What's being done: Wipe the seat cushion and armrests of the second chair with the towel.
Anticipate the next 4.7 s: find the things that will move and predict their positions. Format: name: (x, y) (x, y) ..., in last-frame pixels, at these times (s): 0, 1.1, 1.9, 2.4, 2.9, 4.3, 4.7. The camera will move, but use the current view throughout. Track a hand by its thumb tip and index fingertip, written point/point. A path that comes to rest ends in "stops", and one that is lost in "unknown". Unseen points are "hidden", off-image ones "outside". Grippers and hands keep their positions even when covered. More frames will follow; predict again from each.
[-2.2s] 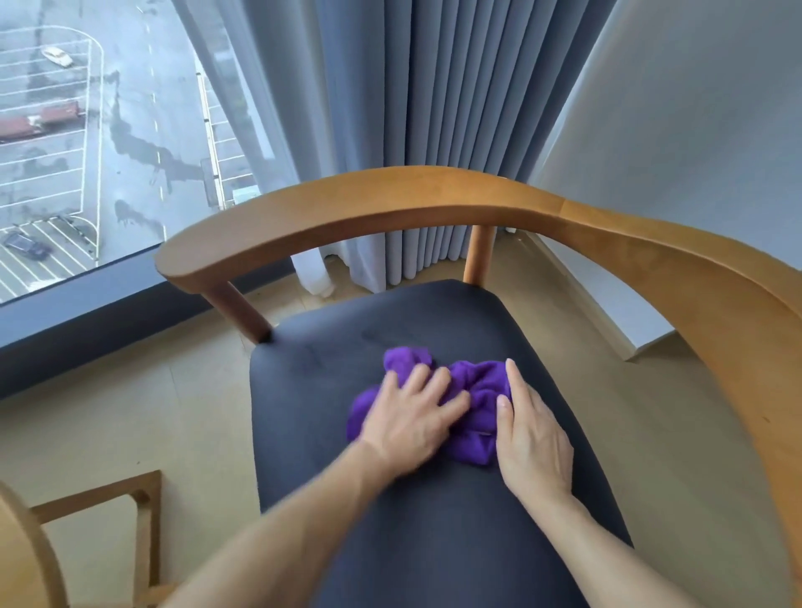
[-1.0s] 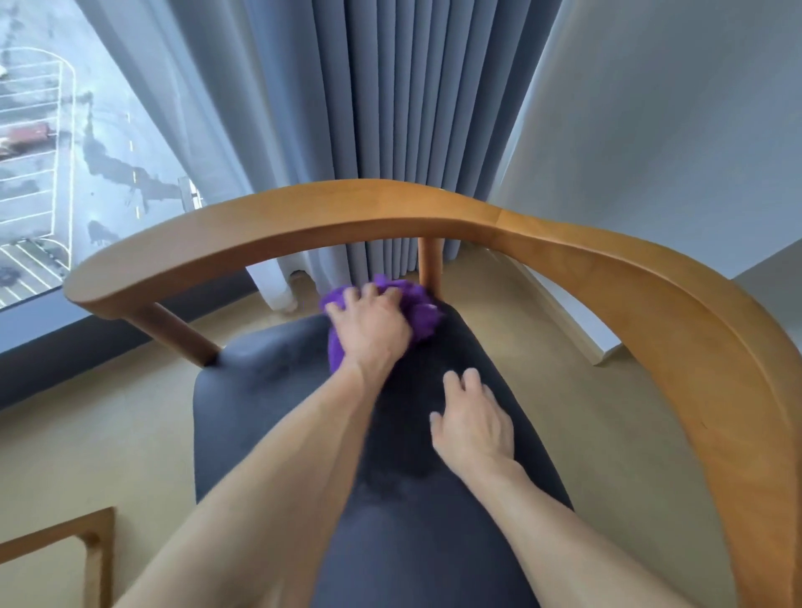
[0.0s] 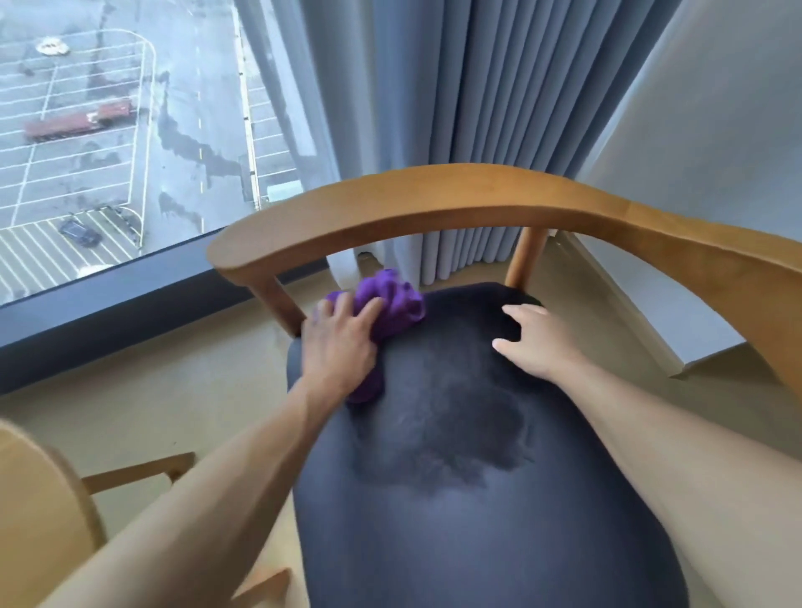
purple towel: (376, 320) (463, 542) (537, 501) (471, 584) (377, 397) (508, 344) (595, 416)
left hand: (362, 343)/(375, 302) outside/(491, 574) (508, 515)/(512, 495) outside (373, 408)/(358, 388) (429, 370)/(417, 326) (430, 370)/(416, 324)
right hand: (495, 337)/(506, 305) (454, 378)/(456, 331) (483, 373)/(467, 345) (458, 415)/(456, 367) (530, 395)/(524, 366) (502, 398)/(493, 356) (598, 385)/(604, 366)

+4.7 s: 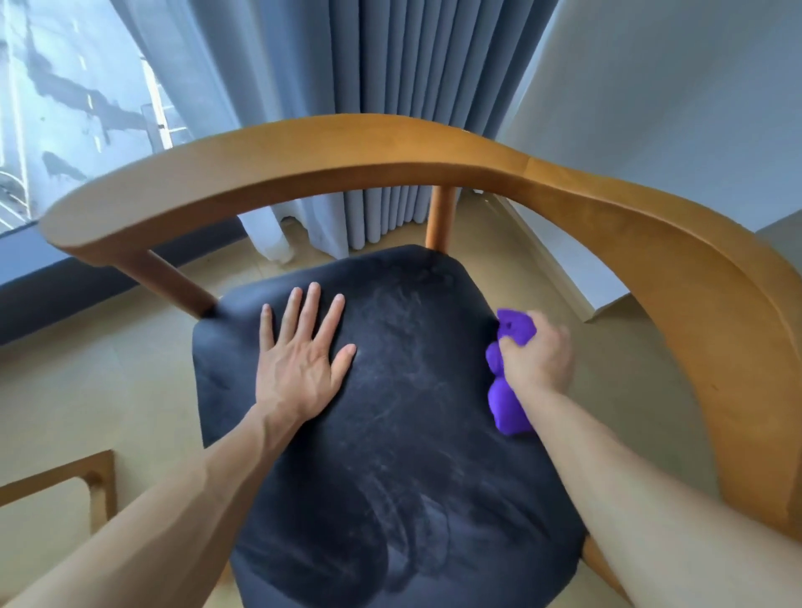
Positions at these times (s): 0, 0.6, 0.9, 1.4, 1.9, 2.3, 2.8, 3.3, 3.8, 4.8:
purple towel: (509, 370) (499, 378) (542, 510) (378, 457) (436, 418) (519, 532) (505, 554) (393, 595) (497, 597) outside
left hand: (349, 341)/(332, 295) (349, 340)/(333, 293) (341, 364)/(330, 303) (360, 396)/(361, 348) (435, 425)/(473, 385) (514, 555)/(534, 538) outside (383, 587)/(407, 584) outside/(505, 599) outside
right hand: (511, 340)/(517, 321) (501, 356)/(507, 330) (551, 505)/(569, 474) (406, 418)/(406, 386) (539, 394)/(539, 368) (551, 400)/(535, 395) (544, 440)/(525, 415) (530, 537)/(515, 484) (506, 487)/(508, 472) (430, 572)/(491, 467)

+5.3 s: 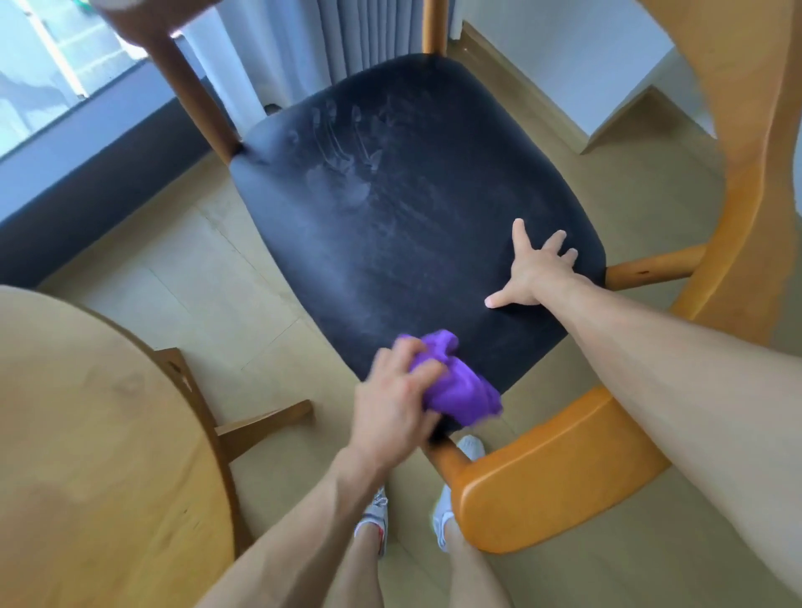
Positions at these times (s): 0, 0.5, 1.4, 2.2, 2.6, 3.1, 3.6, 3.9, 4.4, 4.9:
purple towel: (445, 382) (340, 277) (474, 219) (526, 171) (470, 134) (338, 181) (445, 337) (408, 300) (451, 401) (518, 349)
left hand: (433, 402)/(442, 374) (327, 267)/(322, 238) (480, 239)/(497, 222) (519, 155)/(542, 149) (457, 149)/(469, 136) (319, 185)/(318, 166) (422, 320)/(433, 307) (393, 330)/(391, 308) (439, 384)/(436, 388) (522, 351)/(528, 348)
right hand: (487, 304)/(522, 217) (483, 304)/(517, 215) (486, 302)/(521, 223) (486, 304)/(521, 220) (486, 303)/(521, 222) (527, 246)/(520, 209) (534, 245)/(516, 213) (531, 248)/(514, 213) (498, 247)/(484, 216) (529, 258)/(516, 228)

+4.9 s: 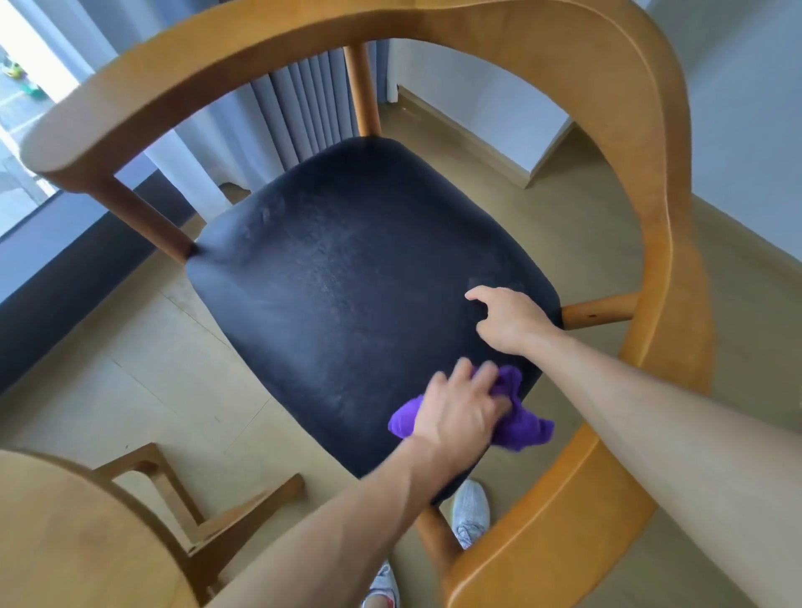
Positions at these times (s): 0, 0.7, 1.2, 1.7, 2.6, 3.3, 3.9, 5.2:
purple towel: (489, 411) (392, 263) (408, 291) (386, 296) (526, 281) (190, 227) outside (152, 89)
left hand: (492, 413)/(498, 408) (378, 250)/(385, 243) (292, 310)/(281, 303) (305, 275)/(304, 268) (295, 299)/(305, 272) (265, 314)/(286, 285) (4, 274)/outside (168, 133)/(65, 47)
right hand: (485, 319)/(468, 289) (447, 224)/(423, 234) (402, 301)/(425, 228) (384, 318)/(375, 286) (517, 271)/(535, 246) (196, 242)/(182, 225) outside (212, 77)/(146, 11)

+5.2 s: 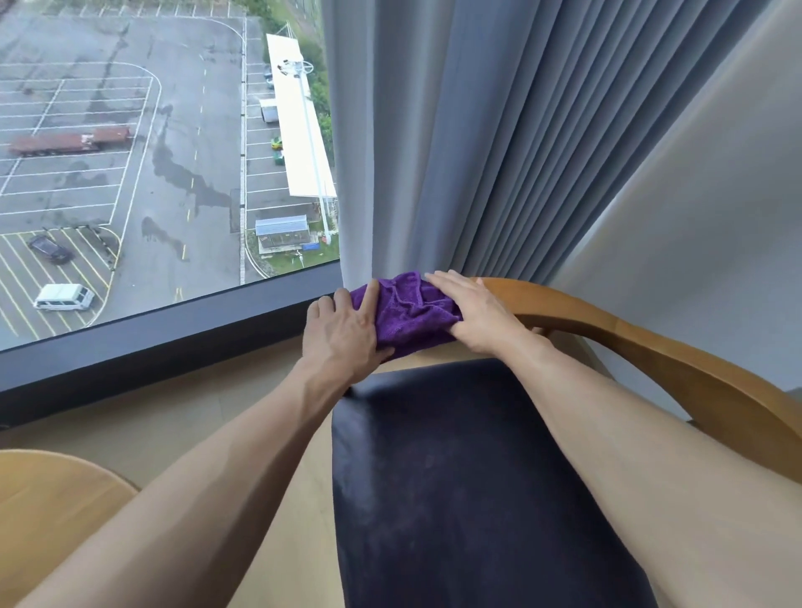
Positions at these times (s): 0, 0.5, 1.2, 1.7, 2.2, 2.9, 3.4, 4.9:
purple towel: (403, 313) (432, 309) (542, 315) (386, 324) (493, 305) outside outside outside
left hand: (397, 344)/(371, 275) (404, 339)/(393, 288) (522, 324)/(526, 272) (343, 373)/(320, 307) (497, 326)/(482, 274) outside outside/(775, 425) outside
right hand: (445, 321)/(428, 270) (472, 328)/(464, 265) (517, 327)/(534, 266) (347, 352)/(327, 286) (499, 315)/(498, 266) outside outside outside

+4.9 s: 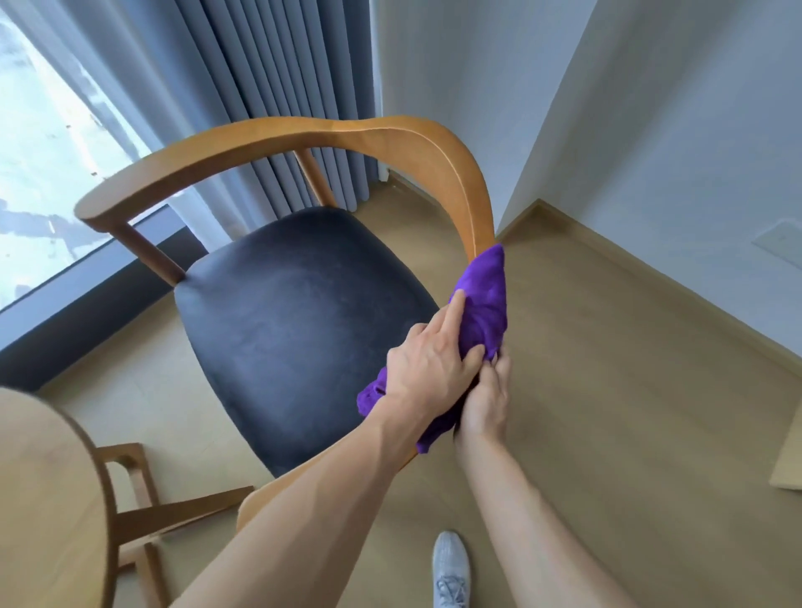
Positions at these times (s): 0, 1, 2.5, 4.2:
purple towel: (457, 345) (369, 442) (431, 391) (449, 140)
left hand: (479, 342)/(465, 291) (382, 429)/(349, 428) (451, 369)/(416, 374) (432, 125)/(398, 119)
right hand: (483, 358)/(490, 330) (402, 441)/(415, 439) (448, 382)/(465, 370) unknown

